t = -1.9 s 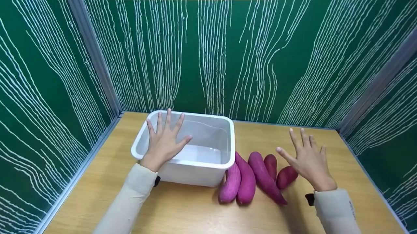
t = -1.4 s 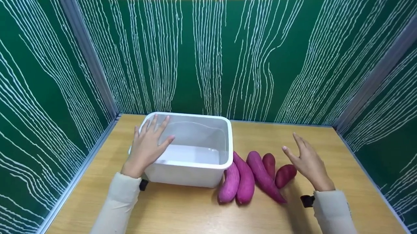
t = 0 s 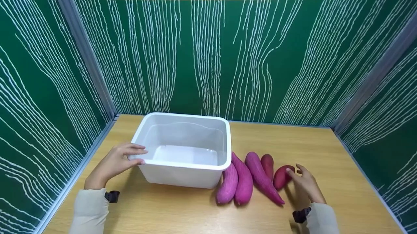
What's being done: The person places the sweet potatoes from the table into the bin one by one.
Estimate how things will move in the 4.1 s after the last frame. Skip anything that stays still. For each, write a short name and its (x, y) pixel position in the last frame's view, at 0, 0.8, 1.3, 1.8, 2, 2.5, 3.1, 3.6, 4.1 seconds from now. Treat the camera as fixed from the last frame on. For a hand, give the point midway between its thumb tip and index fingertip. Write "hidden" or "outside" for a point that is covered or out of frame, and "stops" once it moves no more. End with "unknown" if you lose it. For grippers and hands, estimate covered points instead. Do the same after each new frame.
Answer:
right hand: (300, 165) (297, 166) stops

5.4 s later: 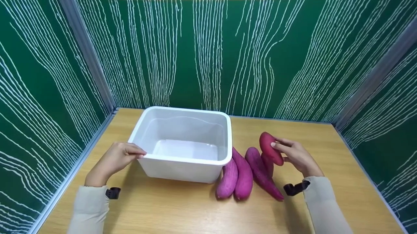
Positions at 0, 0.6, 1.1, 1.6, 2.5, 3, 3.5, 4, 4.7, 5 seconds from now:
plump dark red sweet potato: (270, 149) (261, 139) (253, 133) (243, 128) (226, 123) (221, 121) (217, 119) stops
right hand: (280, 140) (270, 131) (261, 124) (251, 119) (234, 114) (229, 111) (225, 110) stops

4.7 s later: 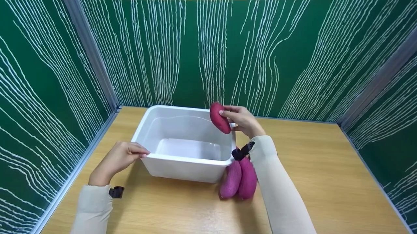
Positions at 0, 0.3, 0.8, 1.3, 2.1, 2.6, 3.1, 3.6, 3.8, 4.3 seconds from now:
plump dark red sweet potato: (220, 118) (220, 118) (206, 150) hidden hidden hidden hidden hidden hidden hidden
right hand: (229, 109) (229, 109) (230, 110) (231, 111) (236, 111) (243, 113) (253, 118) (260, 123) (263, 127) (270, 134)

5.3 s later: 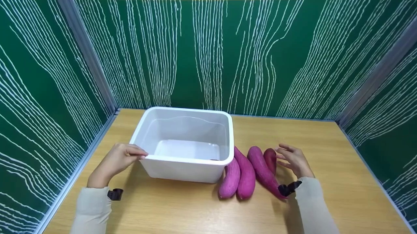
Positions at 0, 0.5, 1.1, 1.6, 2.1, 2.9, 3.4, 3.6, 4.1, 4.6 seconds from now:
right hand: (285, 144) (285, 152) (280, 155) (279, 156) (278, 156) (279, 156) (280, 156) (280, 157) (283, 155) (283, 147)

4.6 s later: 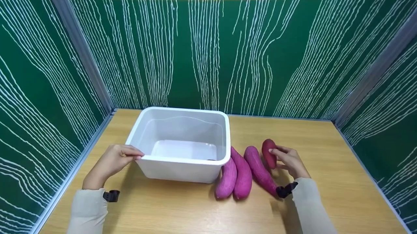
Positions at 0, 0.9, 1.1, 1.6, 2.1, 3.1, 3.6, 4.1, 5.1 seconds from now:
tapered dark red sweet potato: (269, 153) (259, 138) (257, 135) (250, 129) (242, 125) (227, 121) (218, 120) (213, 118) (209, 117)
right hand: (280, 146) (270, 131) (268, 128) (261, 122) (252, 118) (237, 114) (228, 114) (222, 111) (219, 110)

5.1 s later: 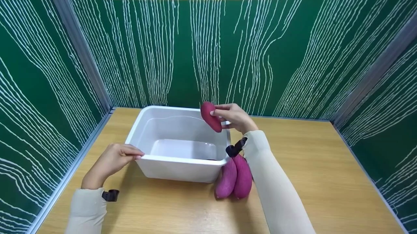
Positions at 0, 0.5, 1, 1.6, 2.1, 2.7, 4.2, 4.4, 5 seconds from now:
tapered dark red sweet potato: (210, 116) (210, 117) (211, 118) (211, 117) (191, 153) stops
right hand: (220, 110) (219, 111) (220, 110) (221, 111) (222, 111) (222, 111) (244, 117) (250, 120) (262, 135)

